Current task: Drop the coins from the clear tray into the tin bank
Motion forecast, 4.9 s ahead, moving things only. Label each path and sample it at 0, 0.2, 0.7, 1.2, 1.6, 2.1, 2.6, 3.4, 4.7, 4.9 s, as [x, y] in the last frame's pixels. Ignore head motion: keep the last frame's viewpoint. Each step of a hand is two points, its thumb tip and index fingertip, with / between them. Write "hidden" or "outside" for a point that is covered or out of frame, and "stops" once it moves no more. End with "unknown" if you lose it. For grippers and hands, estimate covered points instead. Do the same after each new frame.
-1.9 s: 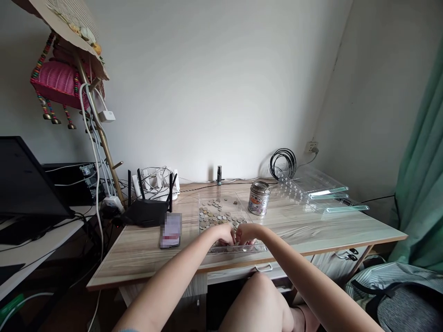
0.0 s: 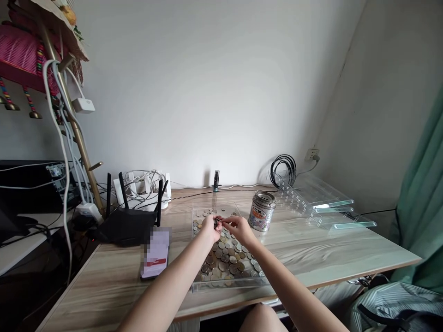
handful of coins: [218, 222] [220, 224] [221, 227] [223, 230] [225, 226] [220, 221] [224, 226] [224, 228] [224, 221] [226, 224]
left hand: [218, 216]/[218, 214] [220, 215]/[220, 215] [219, 218]/[220, 218] [226, 226]/[228, 222] [226, 220]/[228, 221] [220, 214]/[221, 213] [225, 223]/[228, 219] [224, 221]/[228, 221] [232, 223]/[230, 216] [234, 228]/[232, 218]
right hand: [223, 222]/[221, 225] [224, 221]/[222, 225] [224, 220]/[222, 224] [253, 196]/[253, 198] [264, 194]/[264, 195] [222, 212]/[223, 218] [267, 194]/[265, 195] [261, 189]/[263, 192] [225, 220]/[226, 224] [230, 225]/[228, 226]

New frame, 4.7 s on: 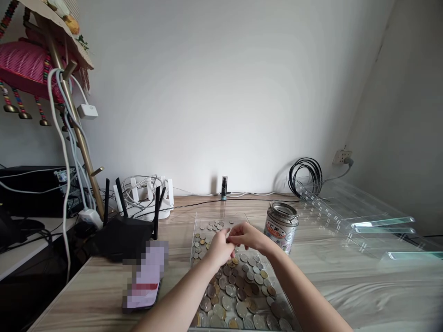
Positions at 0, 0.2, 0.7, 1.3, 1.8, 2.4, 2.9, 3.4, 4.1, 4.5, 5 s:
handful of coins: [229, 239] [231, 242] [229, 248] [226, 247] [226, 246] [228, 249] [227, 240] [227, 244] [227, 238] [229, 240] [230, 246]
left hand: [239, 242]/[238, 233] [242, 249]/[240, 235] [230, 247]/[234, 238] [229, 234]/[235, 237] [228, 231]/[232, 235] [231, 244]/[233, 237] [231, 232]/[230, 222] [228, 243]/[230, 234] [230, 231]/[230, 225] [232, 228]/[232, 221] [230, 243]/[231, 232]
right hand: [231, 238]/[232, 243] [236, 244]/[234, 246] [285, 203]/[284, 204] [285, 206]/[281, 205] [230, 233]/[226, 234] [284, 207]/[283, 209] [229, 229]/[226, 229] [287, 206]/[285, 205] [229, 231]/[228, 231] [231, 235]/[228, 233] [272, 203]/[270, 200]

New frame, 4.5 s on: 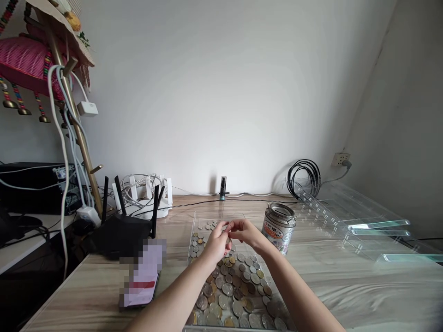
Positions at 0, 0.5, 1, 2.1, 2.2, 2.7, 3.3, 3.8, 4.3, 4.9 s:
left hand: [229, 228]/[230, 221] [228, 243]/[229, 232] [229, 230]/[235, 238] [224, 227]/[233, 234] [220, 224]/[229, 230] [221, 222]/[229, 227] [226, 228]/[229, 230] [228, 274]/[225, 256] [222, 317]/[219, 296] [216, 328]/[220, 325]
right hand: [229, 235]/[226, 233] [270, 204]/[268, 201] [270, 205]/[266, 202] [273, 203]/[270, 202] [252, 212]/[248, 211] [258, 210]/[256, 209] [276, 203]/[272, 199] [234, 279]/[235, 259] [242, 330]/[244, 306] [243, 331]/[239, 317]

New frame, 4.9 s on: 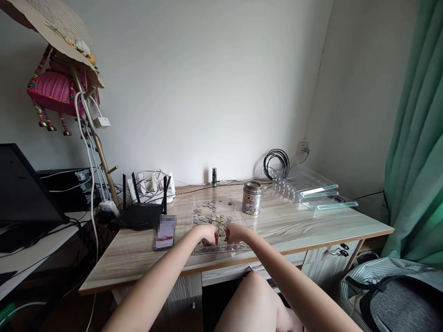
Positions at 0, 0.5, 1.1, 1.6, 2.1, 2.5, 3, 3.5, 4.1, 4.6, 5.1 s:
handful of coins: hidden hidden [205, 222] [203, 226] [203, 226] [204, 226] [201, 226] [203, 226] [201, 228] [198, 222] [198, 213]
left hand: [215, 249]/[217, 247] [213, 249]/[216, 247] [207, 217]/[208, 214] [204, 219]/[204, 219] [200, 217]/[203, 217] [200, 219]/[203, 217] [199, 217]/[201, 220] [199, 219]/[201, 218] [199, 219]/[200, 217] [193, 216]/[195, 213] [197, 209]/[197, 205]
right hand: [230, 250]/[228, 245] [220, 249]/[221, 245] [218, 251]/[219, 245] [216, 226]/[219, 225] unknown

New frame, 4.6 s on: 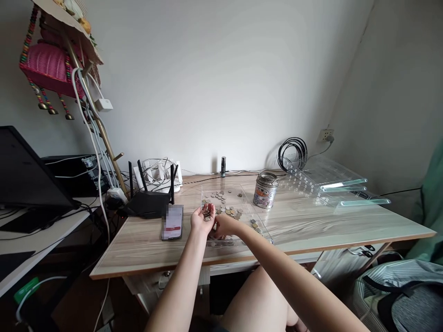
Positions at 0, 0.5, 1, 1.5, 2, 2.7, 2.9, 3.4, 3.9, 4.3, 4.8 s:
handful of coins: [207, 214] [207, 205] [227, 199] [228, 202] [233, 204] [228, 198] [230, 200] [230, 199] [226, 198] [226, 202] [226, 202]
left hand: [202, 208]/[204, 204] [206, 200]/[206, 197] [231, 191]/[230, 196] [231, 196]/[230, 199] [238, 201]/[236, 201] [234, 190]/[231, 194] [235, 194]/[231, 196] [232, 196]/[231, 195] [226, 194]/[227, 193] [228, 200]/[228, 196] [228, 197]/[227, 193]
right hand: [217, 239]/[213, 234] [217, 239]/[218, 236] [228, 193]/[229, 197] [253, 171]/[251, 173] [269, 173]/[269, 175] [241, 178]/[240, 178] [265, 167]/[265, 168] [264, 168]/[263, 168] [228, 192]/[228, 193] [261, 171]/[260, 172] [261, 168]/[260, 169]

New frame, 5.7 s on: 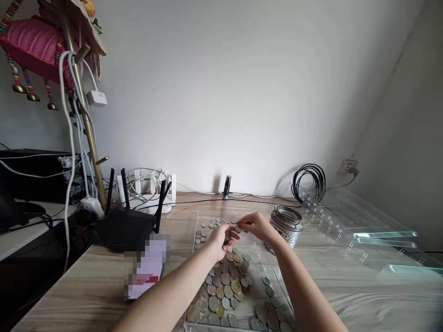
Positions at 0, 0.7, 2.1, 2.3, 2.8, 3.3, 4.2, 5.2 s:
left hand: [231, 225]/[237, 230] [229, 238]/[231, 232] [231, 230]/[238, 235] [227, 223]/[237, 232] [226, 221]/[236, 232] [228, 223]/[238, 234] [231, 225]/[239, 234] [226, 219]/[237, 230]
right hand: [240, 224]/[236, 226] [289, 211]/[286, 211] [288, 210]/[285, 209] [271, 205]/[268, 204] [246, 218]/[247, 221] [286, 211]/[286, 211] [238, 227]/[238, 234] [258, 209]/[255, 212]

